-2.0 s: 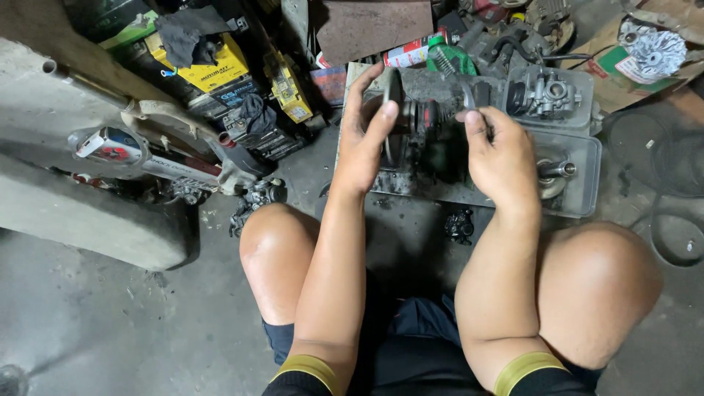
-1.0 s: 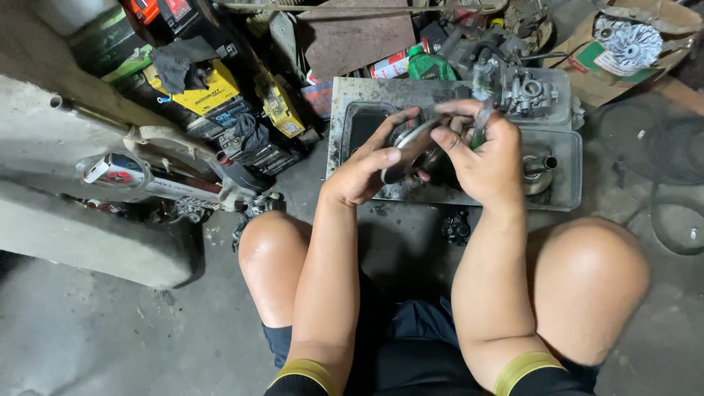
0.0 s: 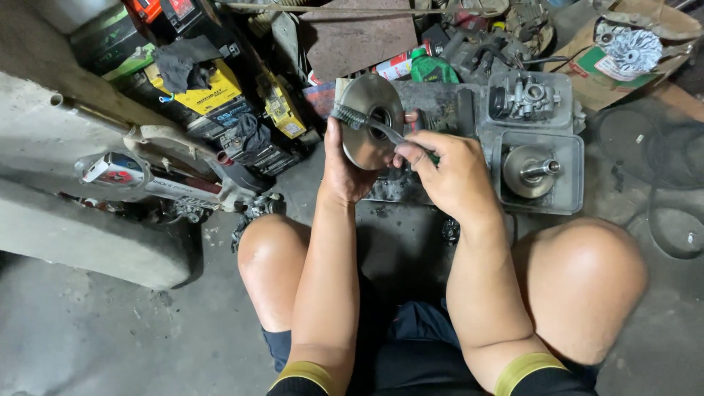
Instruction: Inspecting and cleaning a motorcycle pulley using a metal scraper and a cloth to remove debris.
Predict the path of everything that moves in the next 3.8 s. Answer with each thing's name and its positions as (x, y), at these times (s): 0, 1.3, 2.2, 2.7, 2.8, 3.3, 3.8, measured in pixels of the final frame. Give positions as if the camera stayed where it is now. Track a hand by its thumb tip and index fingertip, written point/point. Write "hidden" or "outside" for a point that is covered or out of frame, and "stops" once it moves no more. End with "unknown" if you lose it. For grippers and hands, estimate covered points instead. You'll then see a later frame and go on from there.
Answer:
round metal pulley half with short hub: (371, 121) (350, 117) (344, 118) (341, 122) (339, 121) (311, 120) (294, 127)
toothbrush with green grip: (389, 133) (379, 114) (392, 114) (371, 130) (368, 144) (374, 145) (360, 164)
left hand: (316, 113)/(394, 117) (314, 124)/(365, 86) (327, 125)/(324, 80) (298, 131)/(342, 84) (295, 129)/(344, 89) (269, 139)/(318, 81) (251, 154)/(274, 88)
right hand: (399, 142)/(397, 142) (389, 135)/(388, 141) (400, 130)/(397, 133) (380, 136)/(381, 131) (383, 146)/(379, 141) (389, 156)/(390, 152) (375, 177)/(372, 171)

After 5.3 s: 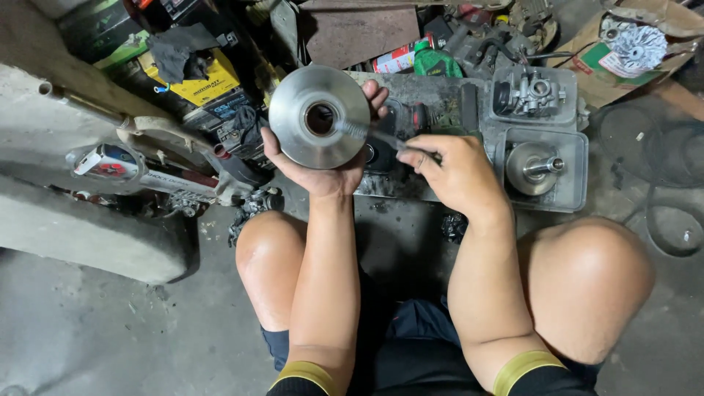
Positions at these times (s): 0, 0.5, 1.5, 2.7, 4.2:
round metal pulley half with short hub: (319, 118) (365, 119) (358, 118) (297, 120) (340, 114)
toothbrush with green grip: (387, 140) (410, 107) (386, 120) (355, 166) (383, 101)
left hand: (281, 119)/(334, 83) (314, 105)/(365, 92) (298, 112)/(376, 99) (254, 145)/(301, 77) (289, 124)/(330, 88)
right hand: (401, 150)/(398, 144) (419, 131)/(416, 130) (404, 136)/(406, 130) (378, 182)/(372, 177) (401, 129)/(401, 129)

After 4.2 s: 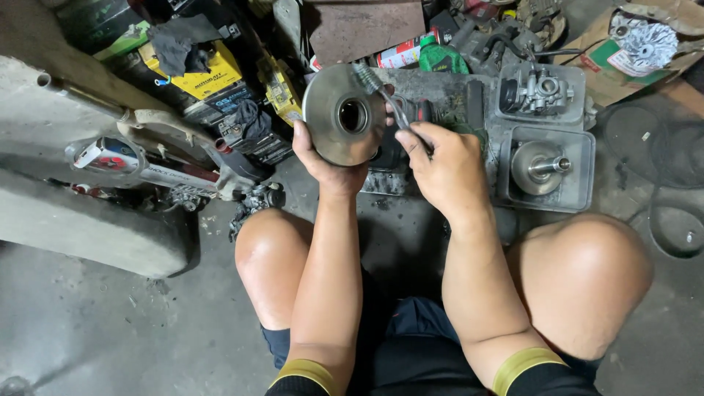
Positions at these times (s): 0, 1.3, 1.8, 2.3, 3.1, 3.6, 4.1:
round metal pulley half with short hub: (344, 114) (329, 109) (322, 106) (338, 119) (373, 125) (381, 119) (426, 108)
toothbrush with green grip: (394, 107) (404, 106) (385, 152) (391, 160) (409, 171) stops
dark green cloth: (472, 137) (472, 137) (472, 137) (472, 137) (462, 155) (509, 123) hidden
left hand: (293, 125)/(334, 88) (295, 115)/(328, 77) (302, 120)/(278, 75) (278, 134)/(322, 58) (314, 126)/(376, 57) (339, 111)/(379, 62) (397, 137)/(430, 63)
right hand: (406, 131)/(406, 130) (414, 127)/(408, 133) (389, 159)/(399, 152) (396, 160)/(405, 147) (467, 145)/(466, 140) (508, 103)/(511, 103) (433, 170)/(451, 144)

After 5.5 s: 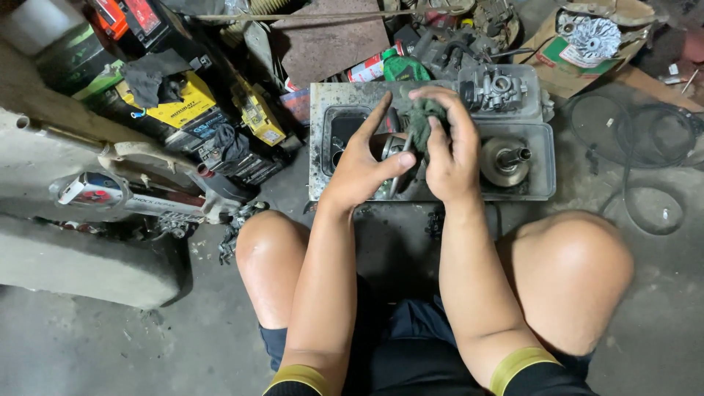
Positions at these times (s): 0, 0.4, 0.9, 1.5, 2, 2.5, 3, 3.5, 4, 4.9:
round metal pulley half with short hub: (400, 156) (394, 157) (342, 130) (313, 125) (303, 126) (289, 131) (302, 128) (365, 144) (367, 154) (330, 134)
dark green cloth: (421, 123) (409, 119) (367, 115) (344, 120) (331, 121) (330, 128) (339, 126) (390, 118) (386, 126) (361, 132)
left hand: (413, 156)/(388, 91) (400, 172)/(382, 95) (315, 134)/(329, 82) (319, 141)/(284, 86) (325, 161)/(281, 92) (258, 164)/(264, 91) (254, 139)/(277, 77) (370, 150)/(387, 96) (362, 146)/(384, 111) (283, 126)/(325, 82)
right hand: (435, 113)/(415, 96) (425, 105)/(406, 98) (377, 118)/(371, 109) (357, 161)/(344, 135) (344, 158)/(332, 127) (341, 168)/(339, 134) (339, 154)/(337, 121) (392, 112)/(391, 100) (392, 110)/(394, 103) (364, 131)/(362, 120)

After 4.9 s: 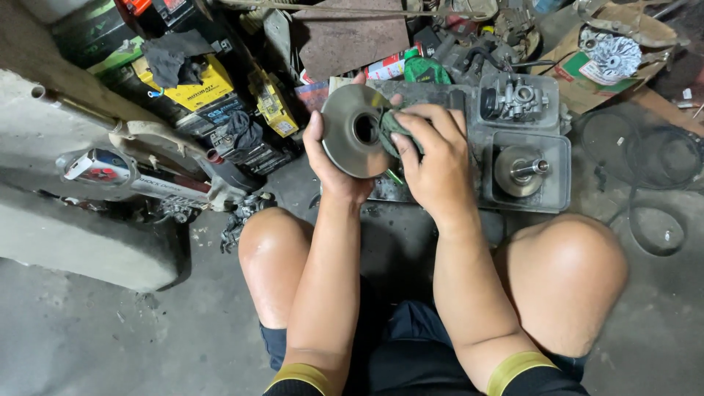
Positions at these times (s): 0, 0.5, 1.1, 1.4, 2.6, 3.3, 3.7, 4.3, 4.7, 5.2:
round metal pulley half with short hub: (359, 130) (328, 125) (386, 135) (400, 162) (399, 102) (346, 132) (383, 143) (398, 168) (386, 154) (363, 134)
dark green cloth: (396, 130) (365, 137) (427, 122) (427, 127) (445, 138) (401, 145) (425, 137) (422, 165) (420, 140) (391, 169)
left hand: (314, 117)/(358, 76) (287, 125)/(315, 88) (347, 96)/(394, 91) (403, 130)/(423, 98) (332, 117)/(366, 71) (291, 121)/(338, 69) (358, 136)/(401, 78) (397, 139)/(426, 114) (394, 148)/(402, 98) (350, 116)/(346, 82)
right hand: (396, 130)/(395, 118) (355, 163)/(350, 147) (419, 115)/(426, 105) (422, 117)/(426, 103) (438, 134)/(458, 116) (389, 158)/(394, 136) (412, 136)/(423, 116) (393, 151)/(398, 152) (408, 129)/(415, 117) (386, 167)/(378, 151)

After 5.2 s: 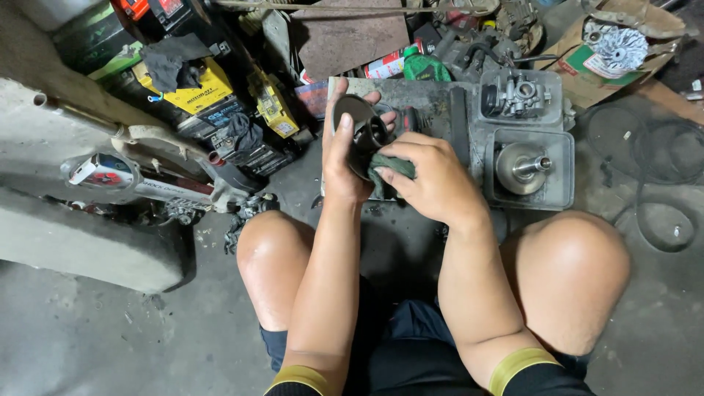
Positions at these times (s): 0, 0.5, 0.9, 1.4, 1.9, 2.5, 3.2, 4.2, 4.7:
round metal pulley half with short hub: (361, 136) (397, 141) (365, 127) (359, 135) (405, 153) (398, 133) (393, 123) (385, 132) (388, 125)
dark green cloth: (389, 172) (429, 130) (405, 163) (397, 163) (439, 126) (453, 130) (419, 143) (414, 138) (410, 143)
left hand: (347, 119)/(343, 84) (413, 165)/(405, 88) (368, 142)/(361, 74) (322, 140)/(336, 76) (382, 143)/(413, 88) (407, 130)/(400, 85) (404, 128)/(393, 84) (409, 145)/(384, 86) (373, 129)/(374, 77)
right hand: (385, 169)/(376, 153) (416, 128)/(423, 120) (385, 159)/(376, 134) (397, 160)/(382, 153) (432, 123)/(434, 108) (467, 113)/(469, 109) (399, 144)/(401, 122) (401, 151)/(400, 116) (397, 154)/(390, 130)

